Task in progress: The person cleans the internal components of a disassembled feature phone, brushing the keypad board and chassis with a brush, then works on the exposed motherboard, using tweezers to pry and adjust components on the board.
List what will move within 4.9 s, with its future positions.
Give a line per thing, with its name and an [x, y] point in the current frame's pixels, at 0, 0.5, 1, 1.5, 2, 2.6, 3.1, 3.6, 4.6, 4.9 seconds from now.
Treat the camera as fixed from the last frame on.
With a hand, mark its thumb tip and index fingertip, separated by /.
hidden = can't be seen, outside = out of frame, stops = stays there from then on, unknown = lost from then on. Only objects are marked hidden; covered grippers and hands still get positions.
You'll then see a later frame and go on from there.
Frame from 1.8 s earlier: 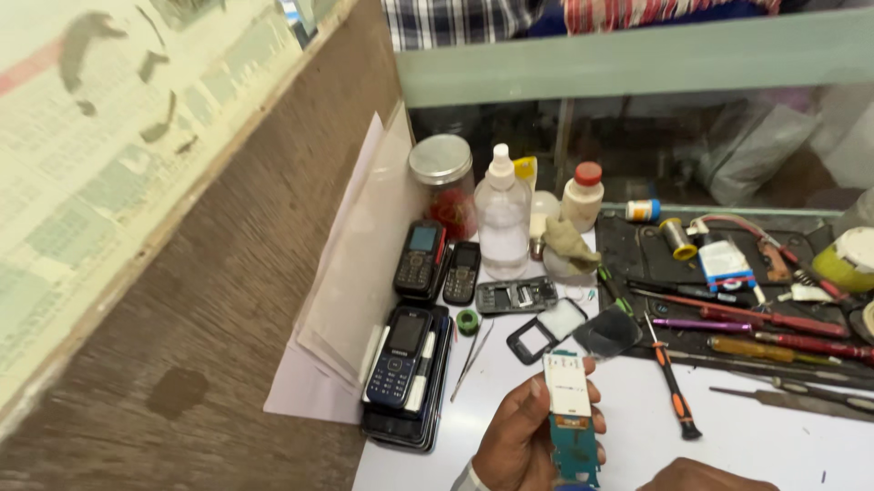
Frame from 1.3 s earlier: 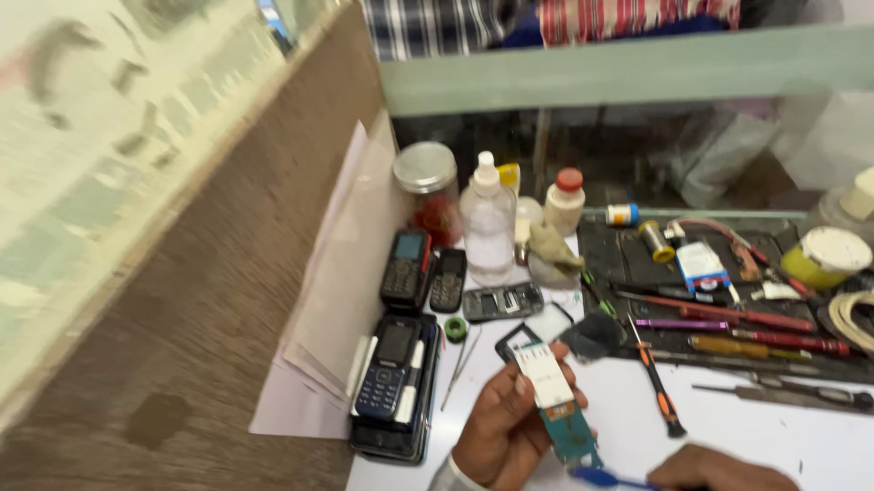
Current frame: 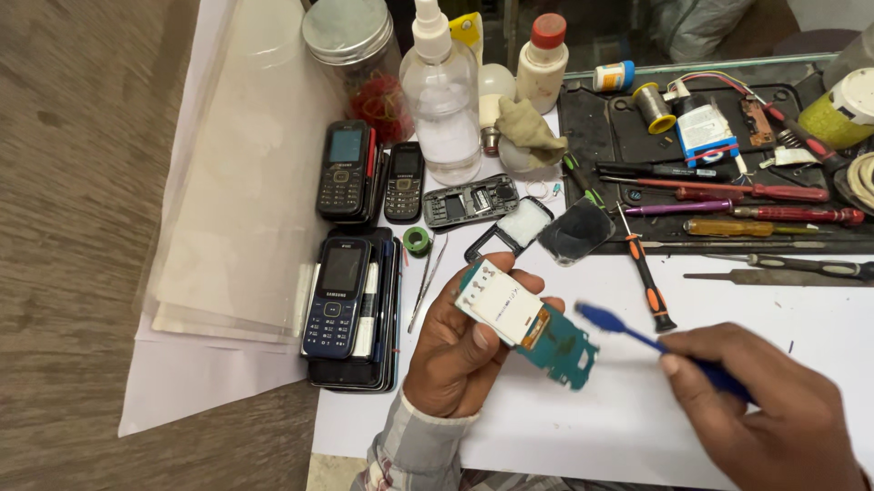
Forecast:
green phone circuit board with screen and white keypad: [526, 323] [526, 329] [532, 355] [562, 376] [574, 381] [570, 365] [559, 346] [560, 342] [579, 359] [580, 367]
blue toothbrush: [679, 357] [683, 336] [716, 277] [730, 289] stops
left hand: [489, 327]/[506, 259] [481, 317]/[507, 253] [476, 327]/[524, 259] [514, 340]/[554, 274] [532, 343]/[566, 279] [525, 325]/[555, 271] [513, 331]/[529, 259] [535, 370]/[514, 289] [567, 393]/[538, 354] [581, 404]/[543, 354]
right hand: [676, 369]/[680, 348] [675, 345]/[680, 323] [722, 279]/[742, 257] [626, 407]/[625, 296] [592, 392]/[589, 311] [616, 404]/[620, 379] [661, 392]/[669, 349] [660, 339]/[623, 359] [642, 336]/[610, 331] [621, 357]/[603, 351]

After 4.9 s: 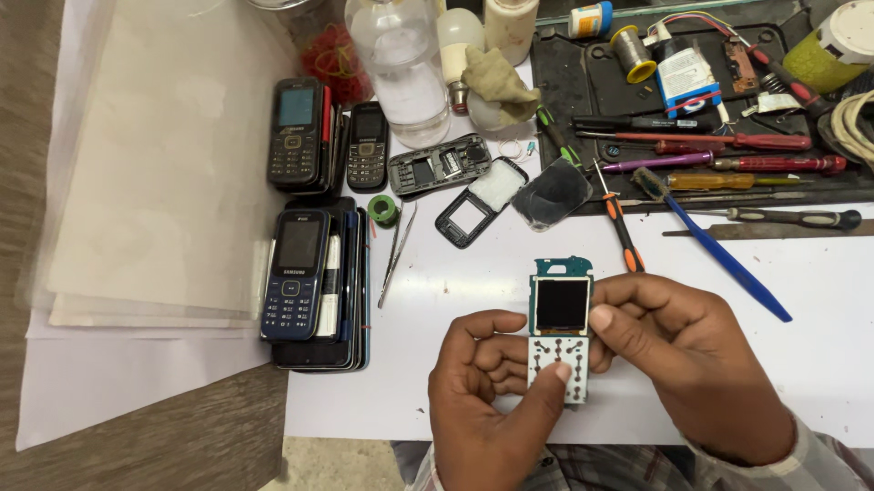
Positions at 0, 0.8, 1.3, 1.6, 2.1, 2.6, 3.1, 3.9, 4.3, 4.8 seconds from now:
green phone circuit board with screen and white keypad: [560, 331] [564, 355] [581, 362] [585, 363] [585, 371] [583, 373] [581, 379] [571, 335] [563, 344] [561, 358]
left hand: [561, 368]/[522, 321] [535, 346]/[529, 325] [555, 364]/[547, 346] [561, 365]/[553, 344] [558, 368]/[553, 350] [553, 369]/[543, 344] [555, 381]/[553, 354] [550, 356]/[552, 314] [565, 384]/[563, 328] [562, 394]/[564, 336]
right hand: [601, 319]/[583, 314] [602, 355]/[587, 338] [621, 357]/[616, 325] [624, 359]/[623, 327] [621, 370]/[622, 341] [618, 367]/[622, 330] [612, 371]/[615, 338] [612, 287]/[601, 282] [550, 339]/[556, 279] [578, 293]/[570, 300]

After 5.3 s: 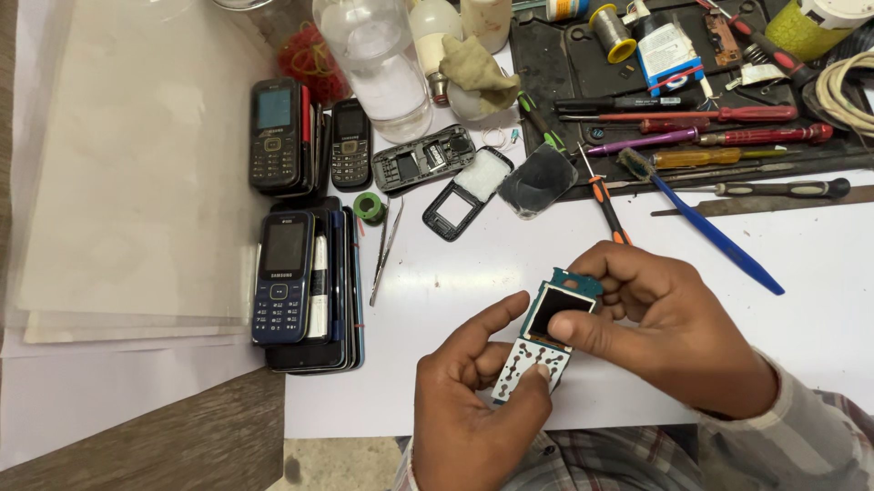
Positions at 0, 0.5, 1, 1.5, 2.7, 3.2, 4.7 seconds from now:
green phone circuit board with screen and white keypad: [546, 342] [545, 343] [550, 346] [544, 338] [565, 367] [559, 359] [488, 313]
left hand: [542, 374]/[522, 302] [539, 376]/[515, 298] [542, 376]/[512, 289] [537, 368]/[509, 286] [527, 344]/[579, 351] [515, 338]/[563, 325] [493, 328]/[504, 285]
right hand: [570, 330]/[563, 305] [548, 340]/[545, 285] [586, 260]/[562, 287] [579, 303]/[570, 309] [571, 331]/[575, 313] [573, 358]/[564, 290] [695, 236]/[711, 212]

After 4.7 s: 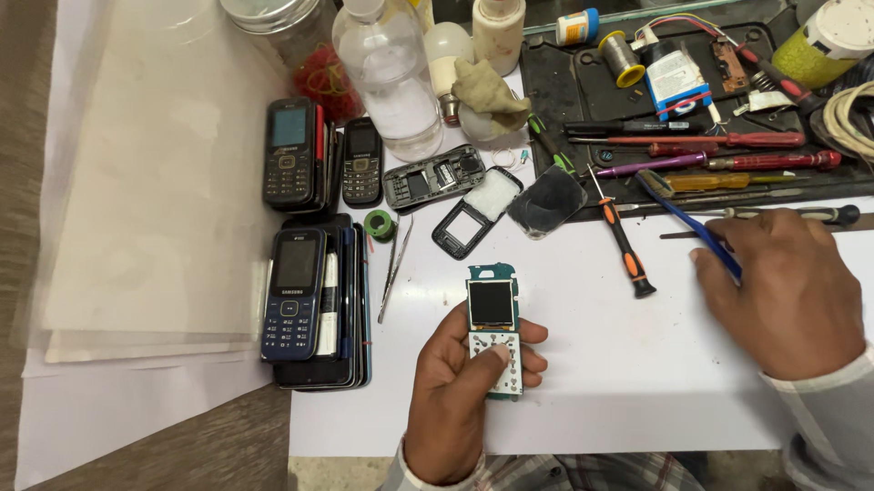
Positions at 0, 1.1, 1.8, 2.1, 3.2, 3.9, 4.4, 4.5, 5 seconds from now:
green phone circuit board with screen and white keypad: [493, 331] [510, 357] [523, 299] [497, 321] [500, 335] [503, 339] [485, 333] [497, 336] [486, 327]
blue toothbrush: [712, 244] [678, 265] [647, 305] [625, 321] [633, 353] [632, 352] [644, 363] [636, 358] [636, 355]
left hand: [499, 347]/[510, 304] [519, 370]/[524, 307] [493, 322]/[514, 301] [469, 316]/[493, 313] [478, 325]/[499, 333] [480, 330]/[506, 330] [462, 322]/[486, 329] [471, 328]/[495, 330] [460, 315]/[483, 323]
right hand: [701, 258]/[717, 234] [654, 269]/[640, 252] [606, 319]/[586, 317] [633, 336]/[617, 321] [626, 366]/[624, 348] [622, 367]/[619, 349] [634, 375]/[633, 356] [627, 371]/[624, 353] [626, 365]/[624, 345]

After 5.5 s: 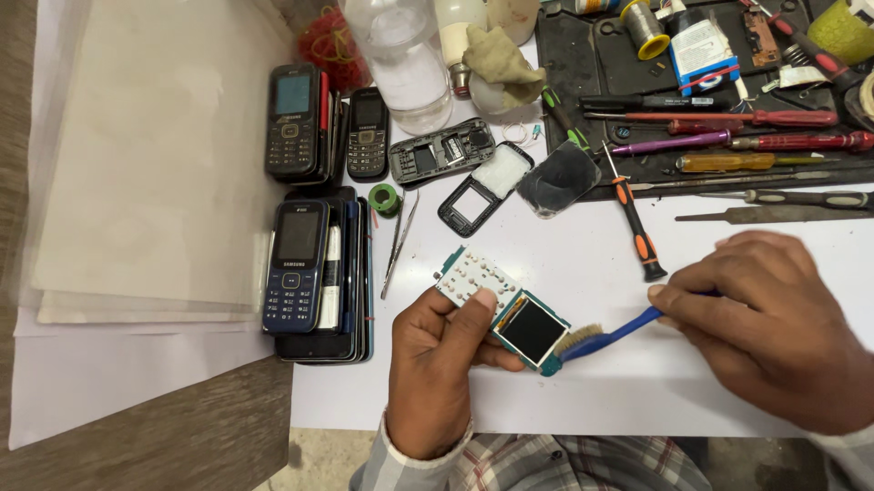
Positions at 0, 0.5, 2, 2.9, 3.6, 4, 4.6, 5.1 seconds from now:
green phone circuit board with screen and white keypad: [503, 310] [509, 322] [496, 305] [495, 319] [494, 327] [508, 332] [531, 353] [535, 351]
blue toothbrush: [653, 312] [625, 328] [744, 281] [674, 320] [668, 321] [614, 339] [609, 323] [629, 319]
left hand: [484, 296]/[503, 297] [494, 303]/[509, 311] [503, 335]/[491, 264] [523, 356]/[486, 275] [528, 369]/[484, 281] [544, 373]/[498, 285] [498, 364]/[538, 284] [485, 349]/[530, 284]
right hand: [673, 322]/[658, 298] [669, 331]/[622, 317] [707, 314]/[683, 244] [659, 334]/[684, 308] [651, 335]/[674, 316] [607, 353]/[625, 330] [616, 332]/[629, 318] [627, 330]/[647, 318]

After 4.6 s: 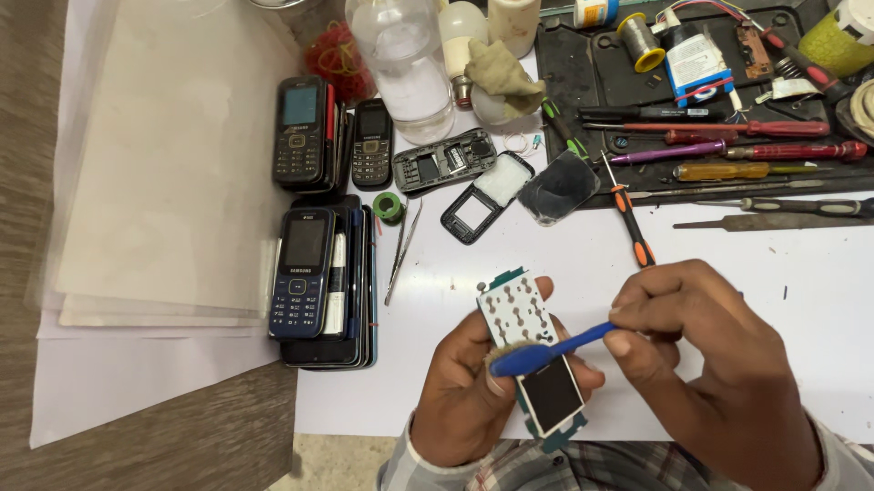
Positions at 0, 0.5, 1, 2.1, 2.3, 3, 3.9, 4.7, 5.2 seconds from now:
green phone circuit board with screen and white keypad: [533, 359] [536, 357] [526, 352] [534, 311] [542, 314] [535, 323] [545, 332] [551, 316] [512, 293]
blue toothbrush: [609, 329] [629, 325] [659, 322] [647, 304] [655, 306] [667, 319] [707, 269] [658, 304] [705, 300]
left hand: [500, 369]/[539, 291] [487, 355]/[531, 290] [471, 343]/[523, 298] [480, 326]/[540, 313] [488, 327]/[550, 320] [474, 331]/[544, 331] [490, 339]/[546, 341] [506, 333]/[542, 310] [487, 319]/[508, 268]
right hand: [616, 338]/[630, 324] [628, 336]/[647, 324] [654, 332]/[675, 315] [642, 307]/[661, 294] [647, 308]/[669, 295] [659, 326]/[680, 315] [694, 276]/[721, 267] [642, 312]/[663, 301] [692, 307]/[714, 289]

